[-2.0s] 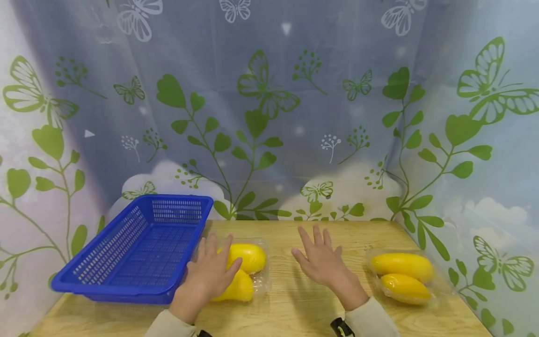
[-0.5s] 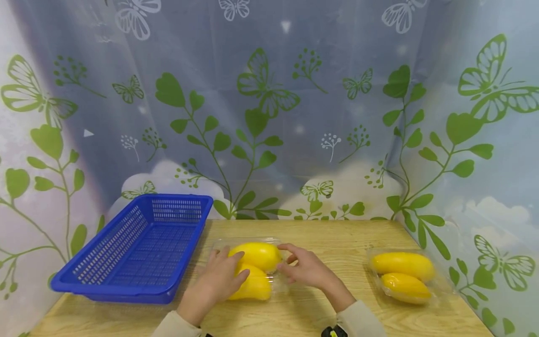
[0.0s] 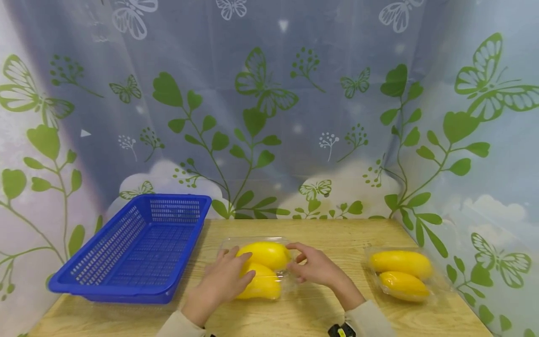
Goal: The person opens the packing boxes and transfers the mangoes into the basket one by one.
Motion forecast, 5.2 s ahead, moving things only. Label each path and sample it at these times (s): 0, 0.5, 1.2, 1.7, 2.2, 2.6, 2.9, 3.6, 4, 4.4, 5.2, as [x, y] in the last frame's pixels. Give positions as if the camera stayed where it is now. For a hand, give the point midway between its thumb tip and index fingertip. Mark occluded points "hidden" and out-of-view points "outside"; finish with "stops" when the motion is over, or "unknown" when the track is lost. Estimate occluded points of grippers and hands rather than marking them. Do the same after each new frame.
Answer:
left hand: [255, 259] [256, 260] [253, 258] [247, 262] [243, 266] stops
right hand: [285, 251] [287, 252] [288, 252] [288, 251] [291, 250] [292, 249] [288, 259] [287, 266] stops

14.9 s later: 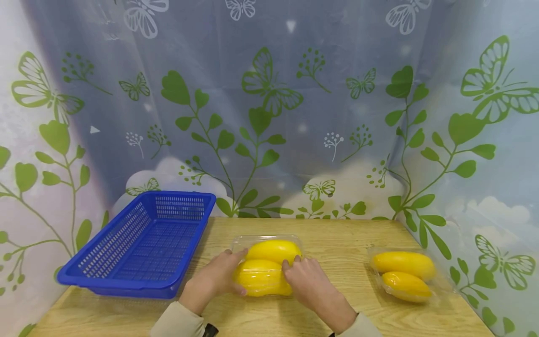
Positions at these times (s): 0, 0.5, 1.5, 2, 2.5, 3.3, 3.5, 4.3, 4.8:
right hand: [292, 265] [292, 267] [290, 263] [290, 262] [293, 265] [309, 251] [308, 253] stops

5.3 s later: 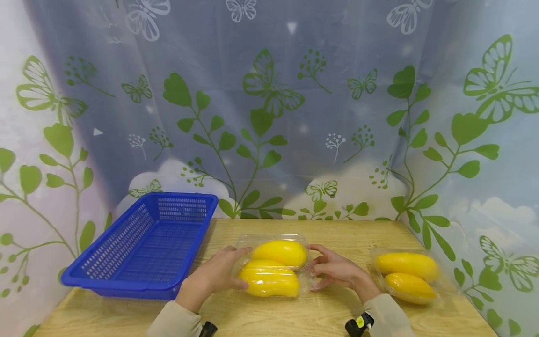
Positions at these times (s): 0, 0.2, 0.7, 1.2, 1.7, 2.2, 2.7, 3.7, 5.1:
left hand: [252, 263] [252, 263] [253, 261] [254, 260] [256, 259] [260, 257] [262, 255] [258, 233] [243, 202]

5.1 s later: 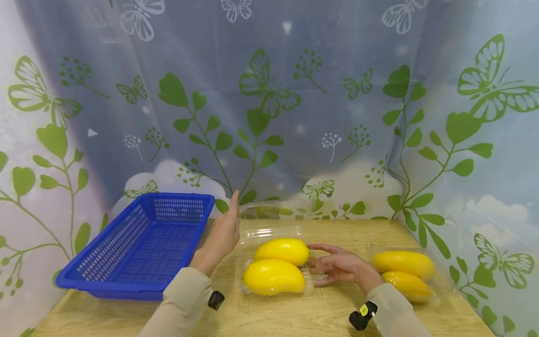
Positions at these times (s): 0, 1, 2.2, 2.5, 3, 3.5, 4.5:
left hand: [239, 202] [239, 209] [242, 222] [243, 223] [243, 226] [242, 230] [248, 231]
right hand: [311, 249] [310, 249] [310, 249] [311, 250] [313, 252] [314, 254] [316, 259]

